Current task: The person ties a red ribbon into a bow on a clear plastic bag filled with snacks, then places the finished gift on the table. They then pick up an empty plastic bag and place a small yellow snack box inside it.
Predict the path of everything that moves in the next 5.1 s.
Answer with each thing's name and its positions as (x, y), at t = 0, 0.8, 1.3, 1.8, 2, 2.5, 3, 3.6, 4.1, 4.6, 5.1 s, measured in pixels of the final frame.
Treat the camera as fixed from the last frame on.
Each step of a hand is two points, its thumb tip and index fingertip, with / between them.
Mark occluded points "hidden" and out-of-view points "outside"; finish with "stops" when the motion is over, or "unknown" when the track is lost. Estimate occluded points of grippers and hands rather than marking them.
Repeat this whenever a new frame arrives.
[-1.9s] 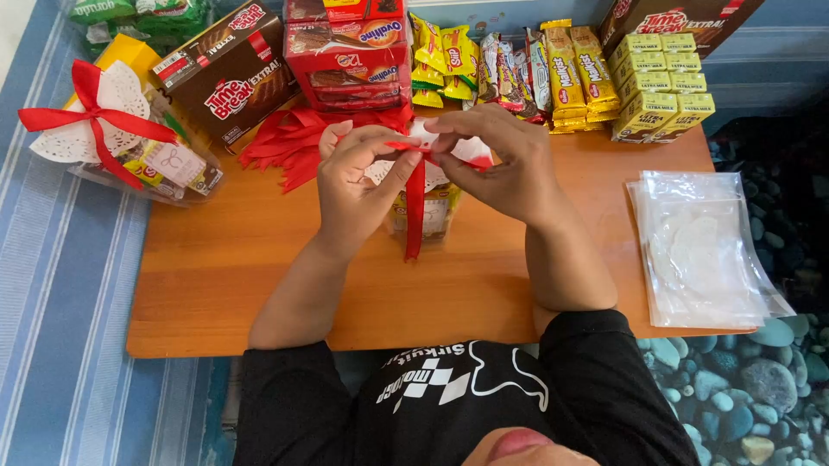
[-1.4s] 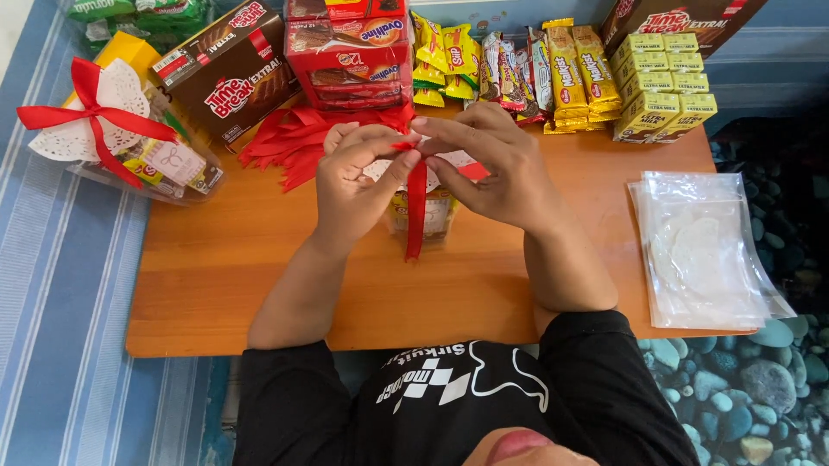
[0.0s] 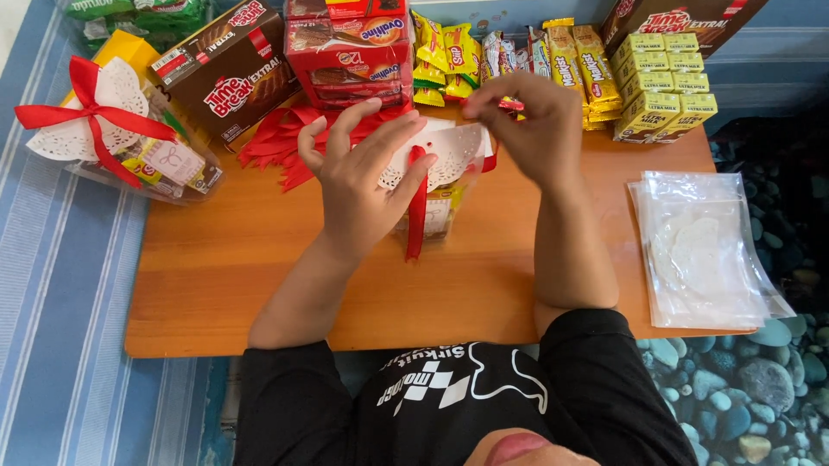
red ribbon: (417, 185) (415, 186) (416, 195) (417, 202) (419, 207) (424, 183) (429, 197) stops
left hand: (432, 150)/(420, 123) (423, 149)/(426, 146) (425, 149)/(419, 154) (423, 137)/(415, 152) (429, 147)/(421, 164) (456, 266)/(444, 266) (436, 362)/(442, 343) (393, 156)/(395, 130) (394, 156)/(398, 136) stops
right hand: (466, 103)/(471, 108) (432, 144)/(424, 138) (434, 150)/(425, 138) (504, 105)/(454, 125) (456, 148)/(463, 142) (455, 138)/(469, 135) (454, 137)/(469, 137) (442, 156)/(432, 150) (420, 159)/(412, 154) (430, 180)/(410, 172) (422, 110)/(413, 138)

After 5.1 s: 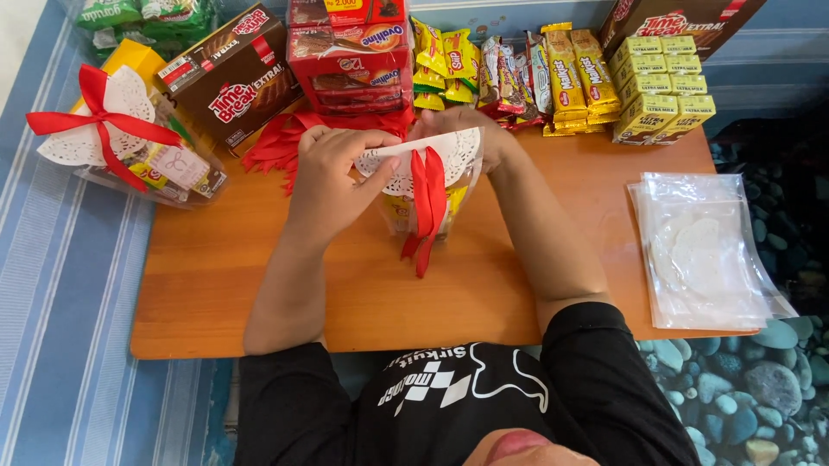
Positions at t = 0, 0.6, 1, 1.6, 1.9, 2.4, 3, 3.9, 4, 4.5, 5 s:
left hand: (395, 160)/(395, 143) (397, 161)/(397, 149) (396, 160)/(395, 142) (396, 157)/(387, 138) (395, 161)/(388, 140) (392, 156)/(385, 133) (413, 210)/(401, 208) (405, 200)/(412, 186) (412, 200)/(413, 185) (409, 200)/(402, 176) (403, 189)/(412, 184)
right hand: (422, 112)/(412, 140) (423, 111)/(417, 119) (440, 93)/(428, 102) (430, 156)/(402, 160) (417, 163)/(413, 170) (437, 184)/(430, 173) (432, 189)/(444, 184) (451, 181)/(441, 177) (447, 192)/(434, 182) (443, 201)/(436, 158) (454, 211)/(452, 174)

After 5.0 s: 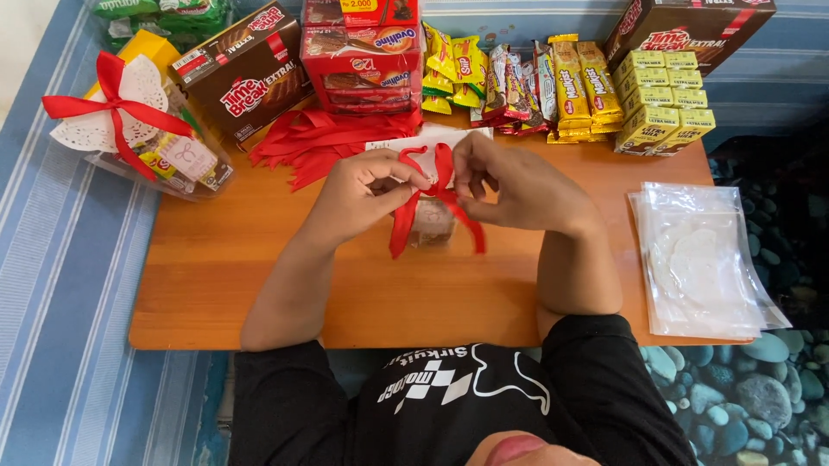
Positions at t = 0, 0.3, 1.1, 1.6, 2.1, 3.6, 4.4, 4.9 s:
red ribbon: (434, 192) (435, 191) (427, 183) (425, 186) (421, 180) (431, 149) (431, 172) (429, 188)
left hand: (412, 188)/(421, 182) (411, 196)/(427, 180) (410, 191)/(424, 176) (405, 192)/(413, 186) (404, 182)/(411, 165) (350, 164)/(350, 162) (391, 235)/(391, 201) (428, 207)/(414, 193)
right hand: (462, 211)/(462, 174) (478, 203)/(470, 198) (455, 144)/(441, 158) (429, 218)/(422, 176) (437, 182)/(420, 161) (543, 140)/(549, 135) (465, 198)/(474, 181) (446, 184)/(451, 183)

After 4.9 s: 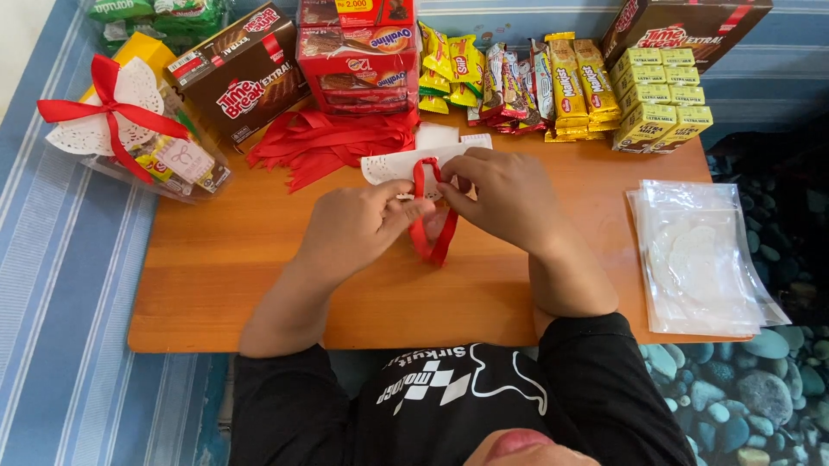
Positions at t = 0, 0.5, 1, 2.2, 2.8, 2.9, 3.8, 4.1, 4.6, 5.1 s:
red ribbon: (426, 188) (421, 182) (427, 175) (428, 167) (429, 148) (429, 147) (424, 157) (424, 165) (428, 168) (430, 174)
left hand: (426, 207)/(411, 193) (415, 208)/(406, 199) (400, 215)/(398, 204) (415, 165)/(414, 148) (413, 158)/(408, 137) (416, 156)/(407, 136) (406, 153)/(391, 135) (413, 154)/(391, 156) (412, 169)/(414, 164) (419, 166)/(411, 165)
right hand: (443, 184)/(448, 182) (457, 180)/(430, 176) (465, 193)/(439, 168) (462, 185)/(447, 179) (451, 144)/(445, 134) (446, 149)/(442, 129) (443, 161)/(448, 137) (439, 174)/(437, 163) (429, 177)/(419, 124) (431, 170)/(435, 160)

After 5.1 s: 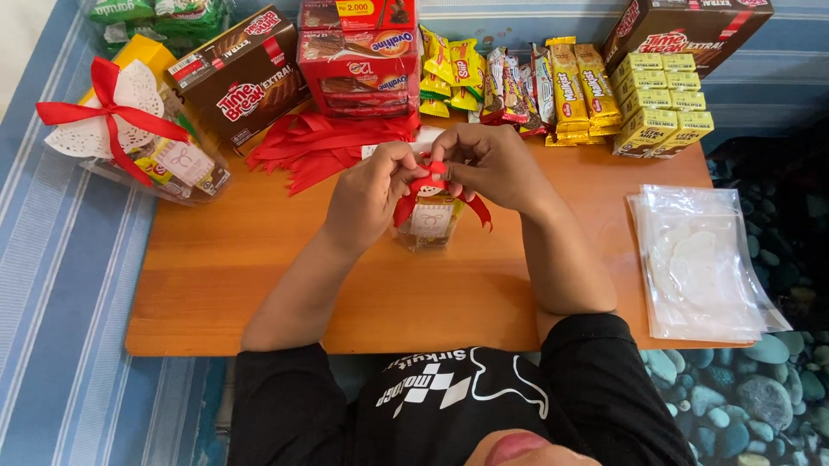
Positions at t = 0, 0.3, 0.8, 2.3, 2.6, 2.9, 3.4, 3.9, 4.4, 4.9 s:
left hand: (420, 169)/(413, 168) (439, 189)/(425, 158) (415, 168)/(406, 167) (416, 165)/(406, 161) (422, 169)/(412, 165) (426, 182)/(424, 147) (427, 185)/(428, 160) (416, 169)/(424, 157) (422, 167)/(422, 174) (419, 161)/(416, 176)
right hand: (432, 173)/(436, 163) (432, 168)/(439, 154) (434, 163)/(438, 155) (430, 175)/(417, 171) (447, 171)/(434, 181) (448, 175)/(430, 185) (444, 184)/(427, 196) (440, 175)/(432, 163) (439, 180)/(437, 158) (436, 161)/(431, 152)

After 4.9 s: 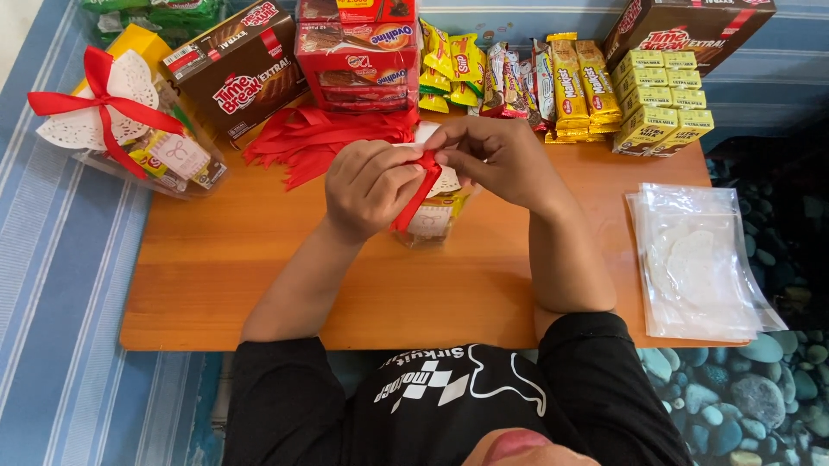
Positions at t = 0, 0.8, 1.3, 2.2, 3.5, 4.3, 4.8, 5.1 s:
red ribbon: (427, 170) (426, 157) (423, 156) (410, 152) (418, 175) (422, 177) (419, 173) (419, 171)
left hand: (421, 157)/(418, 172) (387, 153)/(376, 163) (373, 144)/(367, 167) (385, 152)/(388, 137) (408, 161)/(399, 151) (386, 171)/(360, 162) (388, 166)/(381, 161) (400, 163)/(395, 155)
right hand: (438, 158)/(433, 149) (471, 145)/(468, 136) (481, 147)/(468, 139) (414, 162)/(414, 158) (428, 180)/(429, 166) (442, 178)/(456, 165) (444, 173)/(442, 175) (450, 177)/(439, 173)

